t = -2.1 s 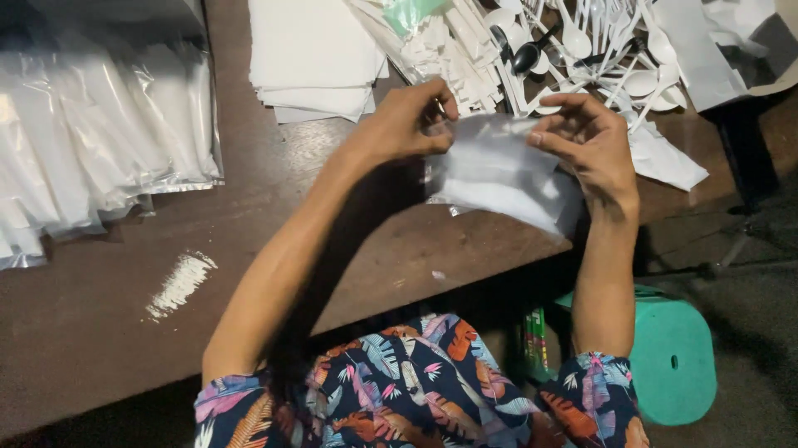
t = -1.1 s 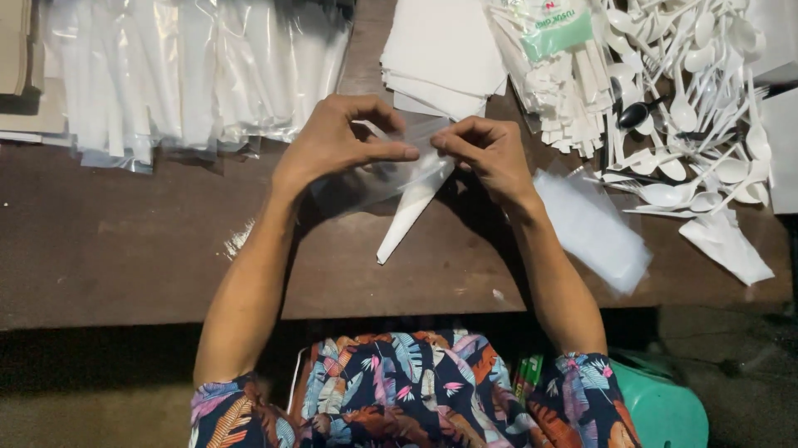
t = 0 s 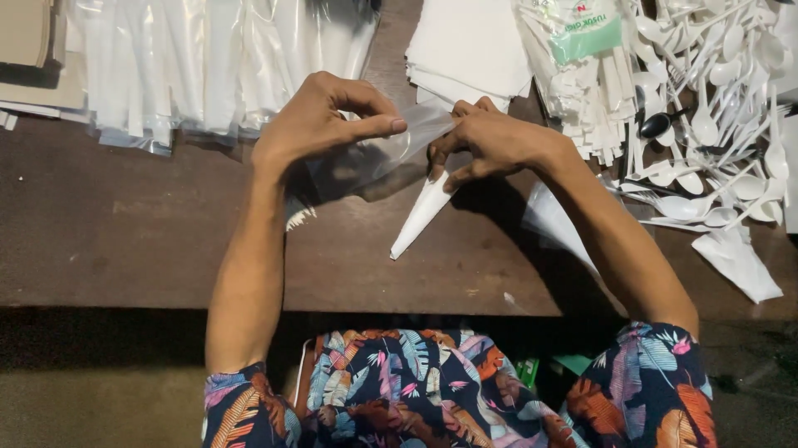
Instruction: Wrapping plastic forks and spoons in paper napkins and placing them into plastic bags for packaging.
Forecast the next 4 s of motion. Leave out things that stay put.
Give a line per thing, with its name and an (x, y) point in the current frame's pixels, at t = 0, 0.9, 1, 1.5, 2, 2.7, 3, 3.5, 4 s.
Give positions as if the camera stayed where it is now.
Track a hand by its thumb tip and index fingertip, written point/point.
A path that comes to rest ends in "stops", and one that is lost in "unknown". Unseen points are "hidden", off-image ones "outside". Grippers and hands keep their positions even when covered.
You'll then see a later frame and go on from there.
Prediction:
clear plastic bag: (378, 154) (377, 155) (378, 157) (394, 163) (390, 167) (416, 161) (419, 153) (421, 165) (422, 168)
napkin-wrapped cutlery bundle: (424, 209) (438, 198) (454, 188) (533, 134) (503, 148) (444, 138) (433, 142) (424, 162) (424, 165)
left hand: (400, 127)/(400, 126) (405, 134)/(405, 132) (406, 137)/(406, 135) (416, 151)/(412, 141) (422, 161)/(413, 140) (447, 159)/(447, 135) (455, 154)/(446, 121) stops
right hand: (448, 198)/(437, 181) (465, 193)/(451, 182) (490, 183)/(476, 171) (577, 154)/(564, 124) (548, 161)/(531, 134) (484, 130)/(484, 72) (477, 121)/(488, 82) (474, 131)/(479, 105) (549, 106)/(550, 97)

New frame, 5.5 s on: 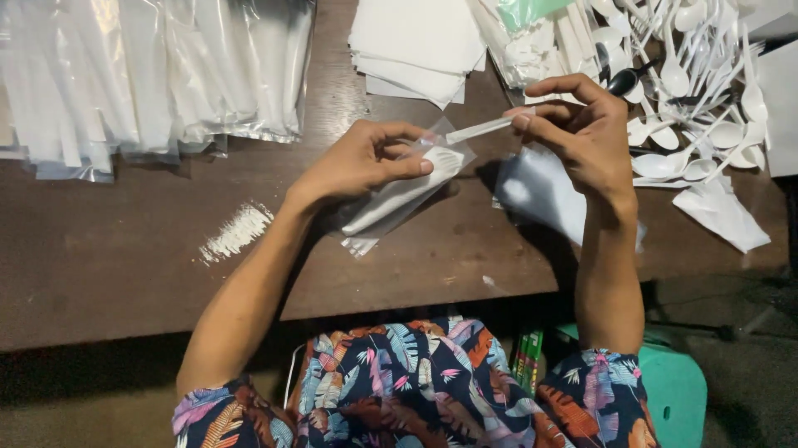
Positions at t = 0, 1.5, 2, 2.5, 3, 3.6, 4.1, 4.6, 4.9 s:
clear plastic bag: (403, 189) (412, 170) (427, 141) (363, 102) (132, 59) hidden hidden hidden hidden
napkin-wrapped cutlery bundle: (404, 190) (414, 173) (428, 146) (363, 99) (132, 59) hidden hidden hidden hidden
white paper napkin: hidden hidden hidden hidden hidden hidden (418, 6) (421, 10) (424, 37)
left hand: (427, 168)/(439, 141) (418, 131)/(437, 123) (430, 152)/(441, 126) (365, 122)/(375, 113) (132, 84)/(114, 75) (121, 42)/(58, 29) (383, 59)/(392, 46) (387, 43)/(394, 33) (395, 40)/(385, 9)
right hand: (516, 122)/(527, 93) (442, 106)/(444, 92) (458, 84)/(472, 46) outside outside (216, 3)/outside (464, 76)/(454, 62) (466, 50)/(460, 40) (479, 14)/(472, 7)

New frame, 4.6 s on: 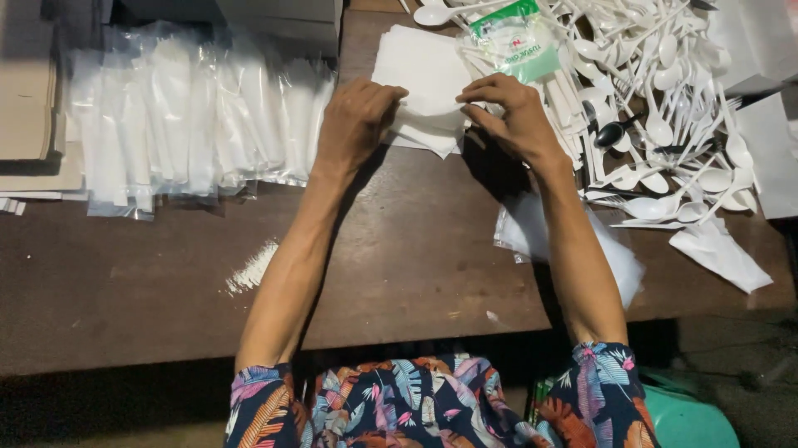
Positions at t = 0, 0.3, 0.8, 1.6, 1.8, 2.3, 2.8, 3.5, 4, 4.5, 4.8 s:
white paper napkin: (425, 77) (427, 99) (429, 186) (417, 231) (420, 233) (426, 231) stops
white plastic fork: hidden hidden hidden hidden hidden hidden hidden hidden hidden (787, 90) (770, 100)
left hand: (397, 103)/(402, 95) (403, 102)/(395, 78) (410, 131)/(407, 108) (398, 275)/(417, 204) (395, 280)/(415, 202) (525, 178)/(529, 143) (604, 118)/(621, 98) (613, 96)/(605, 99) (603, 93)/(597, 99) stops
right hand: (464, 109)/(460, 100) (473, 81)/(468, 75) (465, 233)/(453, 220) (447, 267)/(439, 224) (461, 263)/(457, 223) (660, 127)/(670, 125) (690, 128)/(695, 123) (720, 129)/(721, 122) (729, 136)/(733, 109) (780, 90)/(786, 80) (766, 100)/(765, 93)

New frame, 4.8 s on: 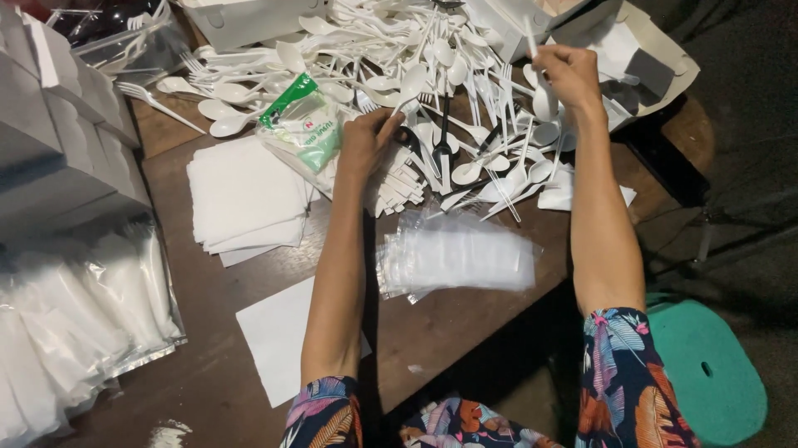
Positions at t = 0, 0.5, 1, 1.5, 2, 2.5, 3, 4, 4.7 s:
white plastic spoon: (405, 96) (405, 94) (410, 75) (375, 119) (273, 193) (232, 212) (253, 321) (280, 339) (277, 339)
white plastic fork: (536, 60) (513, 96) (498, 83) (387, 118) (282, 193) (241, 214) (257, 319) (285, 336) (280, 333)
left hand: (402, 117)/(405, 123) (403, 117)/(405, 126) (405, 93)/(404, 91) (383, 144)/(368, 129) (304, 201)/(271, 191) (287, 242)/(229, 214) (235, 304)/(229, 295) (246, 321)/(247, 309) (241, 309)/(232, 319)
right hand: (533, 61)/(529, 56) (521, 99)/(511, 97) (494, 73)/(498, 59) (387, 128)/(394, 105) (283, 199)/(286, 179) (240, 223)/(236, 202) (280, 321)/(279, 305) (321, 288)/(315, 276) (313, 301)/(310, 285)

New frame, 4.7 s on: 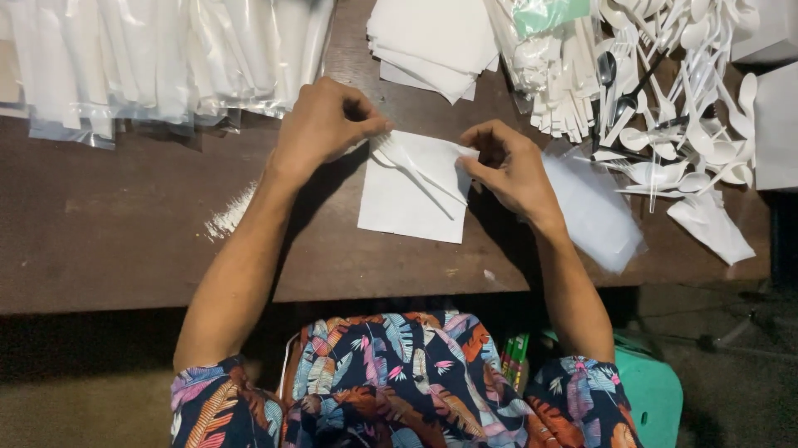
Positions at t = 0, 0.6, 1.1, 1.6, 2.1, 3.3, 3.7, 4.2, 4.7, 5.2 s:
white paper napkin: (415, 187) (410, 190) (409, 191) (404, 194) (399, 192) (411, 190) (419, 189) (433, 137) (429, 130) (433, 135)
white plastic spoon: (409, 175) (409, 175) (409, 169) (404, 162) (388, 158) hidden hidden (431, 88) (403, 100) (393, 100)
white plastic fork: (416, 171) (416, 171) (413, 168) (408, 160) (389, 152) hidden hidden (428, 78) (401, 90) (390, 92)
left hand: (393, 126)/(377, 129) (392, 120)/(374, 136) (398, 136)/(378, 122) (387, 138)/(381, 132) (390, 138)/(382, 132) (417, 175)/(410, 118) (419, 176)/(414, 153) (397, 80)/(407, 53) (423, 158)/(442, 104) (447, 127)/(434, 104)
right hand: (458, 160)/(463, 144) (450, 177)/(457, 160) (453, 176)/(459, 158) (448, 189)/(453, 169) (404, 207)/(409, 192) (430, 182)/(446, 177) (438, 190)/(442, 174) (462, 141)/(459, 131) (442, 146)/(438, 135) (430, 151)/(431, 131)

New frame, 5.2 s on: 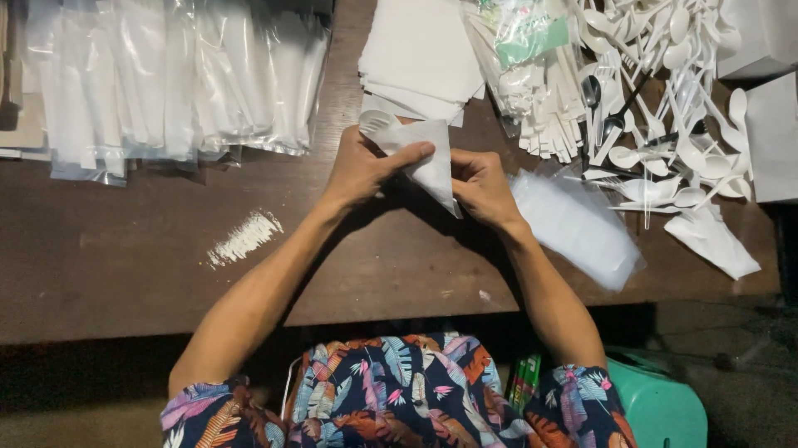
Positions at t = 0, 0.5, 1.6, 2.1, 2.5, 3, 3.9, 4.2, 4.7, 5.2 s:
white paper napkin: (419, 162) (397, 140) (399, 152) (409, 166) (460, 135) (471, 135) (435, 165) (425, 168) (444, 152) (442, 147)
white plastic spoon: (380, 131) (355, 125) (382, 136) (406, 143) hidden hidden hidden hidden hidden hidden
white plastic fork: (377, 123) (348, 117) (380, 129) (404, 136) (494, 92) (518, 90) (482, 130) (477, 138) hidden hidden
left hand: (431, 154)/(419, 132) (417, 124)/(396, 120) (425, 156)/(393, 135) (440, 175)/(411, 116) (447, 201)/(444, 172) (439, 179)/(438, 160) (421, 175)/(417, 168) (403, 175)/(397, 158) (434, 155)/(435, 149) (436, 156)/(438, 153)
right hand: (418, 176)/(418, 157) (428, 175)/(422, 152) (419, 177)/(422, 152) (417, 193)/(416, 171) (450, 143)/(461, 127) (466, 136)/(478, 119) (464, 140)/(478, 129) (451, 149)/(464, 137) (460, 149)/(468, 140) (455, 147)/(460, 138)

